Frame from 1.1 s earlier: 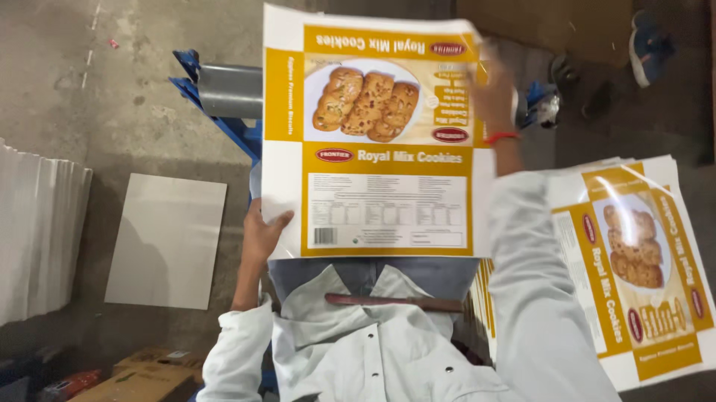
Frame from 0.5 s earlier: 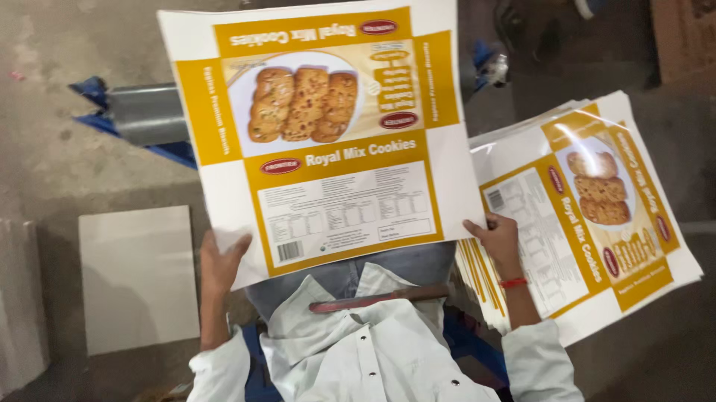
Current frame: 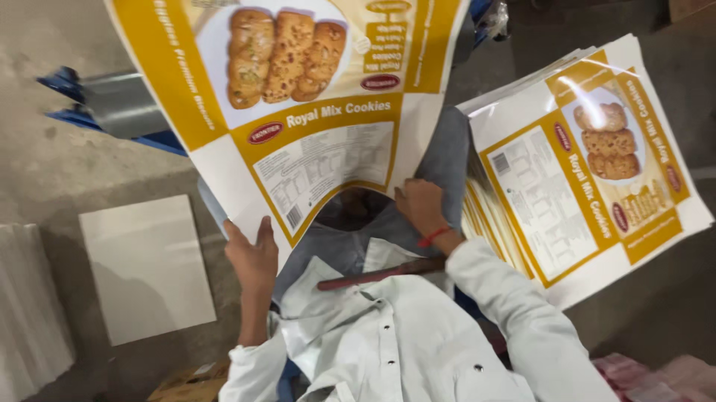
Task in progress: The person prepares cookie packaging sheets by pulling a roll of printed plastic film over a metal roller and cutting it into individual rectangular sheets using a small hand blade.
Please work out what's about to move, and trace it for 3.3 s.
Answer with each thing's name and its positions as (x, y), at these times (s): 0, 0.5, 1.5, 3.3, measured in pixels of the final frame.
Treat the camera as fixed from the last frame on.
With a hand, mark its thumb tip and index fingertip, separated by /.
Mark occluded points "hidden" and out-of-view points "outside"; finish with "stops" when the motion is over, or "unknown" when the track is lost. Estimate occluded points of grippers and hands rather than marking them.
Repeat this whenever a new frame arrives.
bunch of printed cookie packaging sheets: (319, 106) (294, 116) (664, 168) hidden
red hand blade with brown handle: (383, 274) (383, 274) (383, 274) outside
left hand: (266, 222)/(245, 222) (213, 227)/(217, 228) (528, 132)/(518, 119) outside
right hand: (396, 192)/(406, 196) (453, 164)/(450, 166) (629, 293)/(647, 296) (260, 360)/(240, 354)

